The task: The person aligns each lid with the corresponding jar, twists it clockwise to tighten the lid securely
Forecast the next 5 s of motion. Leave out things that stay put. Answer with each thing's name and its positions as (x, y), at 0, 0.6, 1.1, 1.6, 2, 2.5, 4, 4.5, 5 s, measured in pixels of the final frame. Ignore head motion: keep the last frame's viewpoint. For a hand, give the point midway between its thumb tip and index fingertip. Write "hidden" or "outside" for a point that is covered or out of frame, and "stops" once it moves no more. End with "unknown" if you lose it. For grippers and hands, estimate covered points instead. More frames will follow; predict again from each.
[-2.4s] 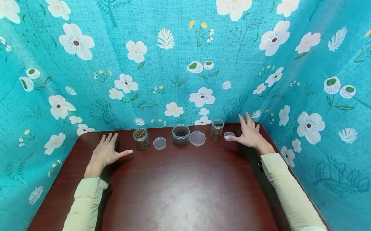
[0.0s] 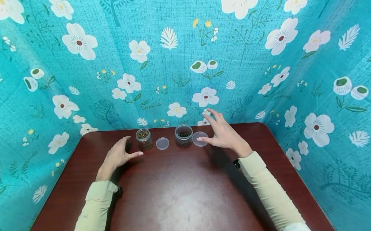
left hand: (138, 144) (141, 143) (143, 143) (145, 143) (145, 142) (146, 139) (147, 137) stops
right hand: (204, 126) (193, 131) (182, 135) (172, 141) (167, 143) (163, 146) (161, 140) (161, 144) (160, 144)

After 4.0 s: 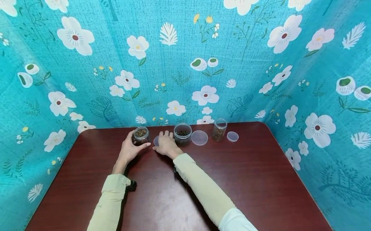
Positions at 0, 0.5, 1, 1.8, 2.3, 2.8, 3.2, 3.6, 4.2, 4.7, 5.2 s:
small clear jar of brown seeds: (141, 137) (142, 136) (142, 136) (143, 140) (146, 143) (150, 147) (156, 151) (164, 155) (173, 159) (180, 163) (180, 164)
medium round translucent lid: (158, 141) (156, 142) (156, 143) (156, 148) (160, 152) (164, 156) (170, 161) (178, 166) (189, 169) (197, 169) (197, 169)
left hand: (145, 136) (147, 136) (147, 138) (148, 141) (152, 143) (156, 147) (162, 151) (171, 154) (180, 160) (186, 164) (187, 165)
right hand: (160, 139) (160, 142) (159, 143) (160, 148) (163, 153) (167, 159) (173, 164) (182, 169) (193, 171) (201, 171) (201, 170)

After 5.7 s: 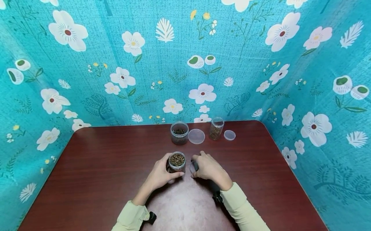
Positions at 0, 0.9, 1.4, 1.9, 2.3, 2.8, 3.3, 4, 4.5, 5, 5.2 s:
medium round translucent lid: (194, 167) (198, 159) (199, 159) (196, 155) (193, 157) (192, 159) (194, 156) (193, 155) (191, 157) stops
right hand: (196, 169) (197, 159) (199, 160) (201, 158) (195, 156) (193, 158) (194, 156) (193, 156) stops

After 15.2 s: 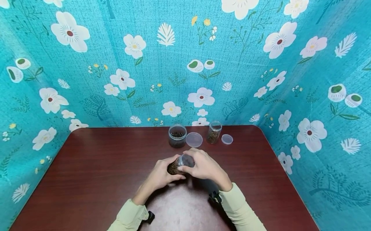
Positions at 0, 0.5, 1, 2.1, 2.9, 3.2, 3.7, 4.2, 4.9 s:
small clear jar of brown seeds: (177, 166) (177, 165) (177, 165) (160, 154) (145, 144) (145, 141) (142, 139) (141, 138) (144, 137)
medium round translucent lid: (187, 162) (186, 162) (185, 162) (163, 149) (145, 138) (144, 135) (142, 133) (141, 132) (144, 132)
left hand: (187, 167) (186, 166) (185, 166) (165, 153) (146, 143) (146, 140) (145, 138) stops
right hand: (184, 163) (183, 162) (182, 163) (164, 152) (149, 142) (149, 138) (147, 136) stops

